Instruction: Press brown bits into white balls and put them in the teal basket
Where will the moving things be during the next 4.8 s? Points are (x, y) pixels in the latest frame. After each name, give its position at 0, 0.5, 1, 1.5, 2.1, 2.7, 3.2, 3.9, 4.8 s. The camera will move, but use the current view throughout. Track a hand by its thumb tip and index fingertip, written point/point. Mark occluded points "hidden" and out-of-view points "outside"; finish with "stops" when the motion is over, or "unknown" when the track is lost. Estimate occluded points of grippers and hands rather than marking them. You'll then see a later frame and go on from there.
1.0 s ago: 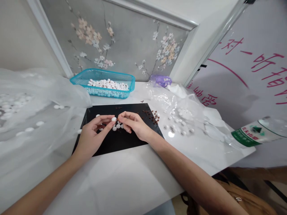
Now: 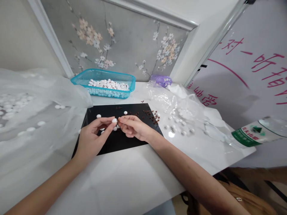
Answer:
left hand: (116, 123)/(114, 120) (116, 126)/(115, 122) (116, 127)/(115, 125) (115, 120)/(114, 119) (114, 120)/(114, 124) (113, 122)/(111, 121) (111, 124)/(110, 125) (116, 129)/(119, 123) (111, 125)/(113, 122)
right hand: (120, 119)/(122, 125) (120, 121)/(123, 127) (118, 122)/(121, 128) (118, 116)/(120, 125) (116, 125)/(114, 120) (129, 112)/(128, 108) (140, 112)/(138, 114) (137, 108)/(135, 110) (132, 110)/(129, 109)

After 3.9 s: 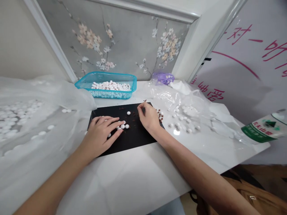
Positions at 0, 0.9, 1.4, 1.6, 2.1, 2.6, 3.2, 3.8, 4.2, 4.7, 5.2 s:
white ball: hidden hidden hidden (108, 114) (108, 114) (108, 114) (108, 114) (108, 114) (128, 109) (124, 116) (129, 107)
left hand: (120, 129)/(122, 123) (115, 125)/(117, 122) (117, 123)/(114, 119) (120, 124)/(118, 120) (120, 123)/(118, 122) (119, 123)/(117, 121) (119, 124)/(117, 122) (114, 120)/(112, 119) (116, 123)/(115, 122) (116, 124)/(116, 121) (118, 126)/(118, 121)
right hand: (140, 107)/(138, 110) (135, 110)/(131, 109) (129, 114)/(126, 111) (126, 116)/(122, 113) (124, 121)/(121, 117) (121, 124)/(119, 116) (121, 126)/(118, 118) (135, 109)/(133, 106) (127, 117)/(125, 110) (124, 118)/(123, 115) (118, 124)/(119, 122)

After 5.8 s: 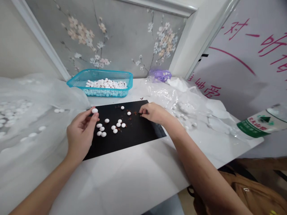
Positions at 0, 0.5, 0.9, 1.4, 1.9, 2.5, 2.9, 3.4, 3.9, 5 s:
white ball: (95, 111) (97, 112) (105, 118) (113, 122) (113, 122) (113, 124) (112, 125) (114, 125) (100, 124) (107, 123)
white ball: (122, 107) (122, 107) (122, 107) (122, 107) (122, 107) (122, 107) (122, 107) (122, 107) hidden (138, 108)
small brown bit: hidden (138, 115) (127, 110) (115, 118) hidden hidden hidden hidden hidden hidden
left hand: (97, 114)/(95, 108) (102, 115)/(99, 110) (105, 119)/(106, 121) (113, 125)/(113, 127) (112, 125)/(114, 128) (113, 126)/(113, 130) (113, 127)/(112, 132) (115, 127)/(115, 128) (99, 124)/(101, 129) (109, 125)/(108, 121)
right hand: (145, 115)/(140, 115) (142, 117)/(138, 117) (129, 111)/(128, 111) (117, 119)/(116, 120) (114, 128)/(113, 120) (115, 128)/(112, 125) (114, 129)/(112, 127) (116, 129)/(115, 123) (143, 105)/(141, 103) (136, 110)/(136, 108)

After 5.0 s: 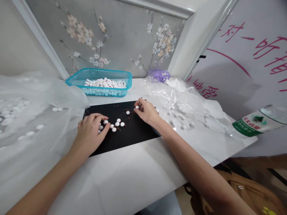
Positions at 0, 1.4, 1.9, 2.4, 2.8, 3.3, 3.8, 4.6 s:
white ball: (137, 107) (123, 118) hidden hidden hidden hidden hidden hidden
left hand: (108, 124)/(107, 120) (112, 127)/(114, 124) (116, 131)/(117, 127) (117, 129)/(112, 127) (115, 124)/(113, 121) (117, 125)/(115, 121) (117, 124)/(115, 121) (116, 123)/(114, 123)
right hand: (135, 110)/(135, 107) (114, 119)/(120, 119) (119, 129)/(116, 128) (118, 129)/(110, 125) (121, 120)/(117, 120) (122, 118)/(114, 116) (122, 119)/(115, 116) (121, 124)/(119, 123)

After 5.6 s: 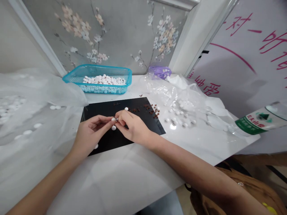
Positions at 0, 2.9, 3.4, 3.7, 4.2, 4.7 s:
right hand: (117, 123)/(121, 127) (70, 186)/(68, 185) (67, 183)/(72, 174) (90, 144)/(92, 139) (92, 145)/(94, 134) (117, 123)/(116, 123)

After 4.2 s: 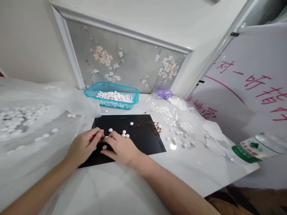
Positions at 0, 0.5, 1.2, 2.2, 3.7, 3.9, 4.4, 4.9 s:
white ball: hidden hidden (110, 137) (108, 131) (114, 134) stops
left hand: (103, 133)/(102, 139) (110, 142)/(109, 142) (112, 141)/(112, 134) (110, 134)/(108, 130) (115, 136)/(114, 133) stops
right hand: (100, 153)/(103, 143) (125, 135)/(123, 134) (110, 137)/(112, 136) (139, 125)/(137, 125) (119, 135)/(119, 127) (119, 135)/(119, 127) (118, 138)/(117, 126) (115, 139)/(115, 127)

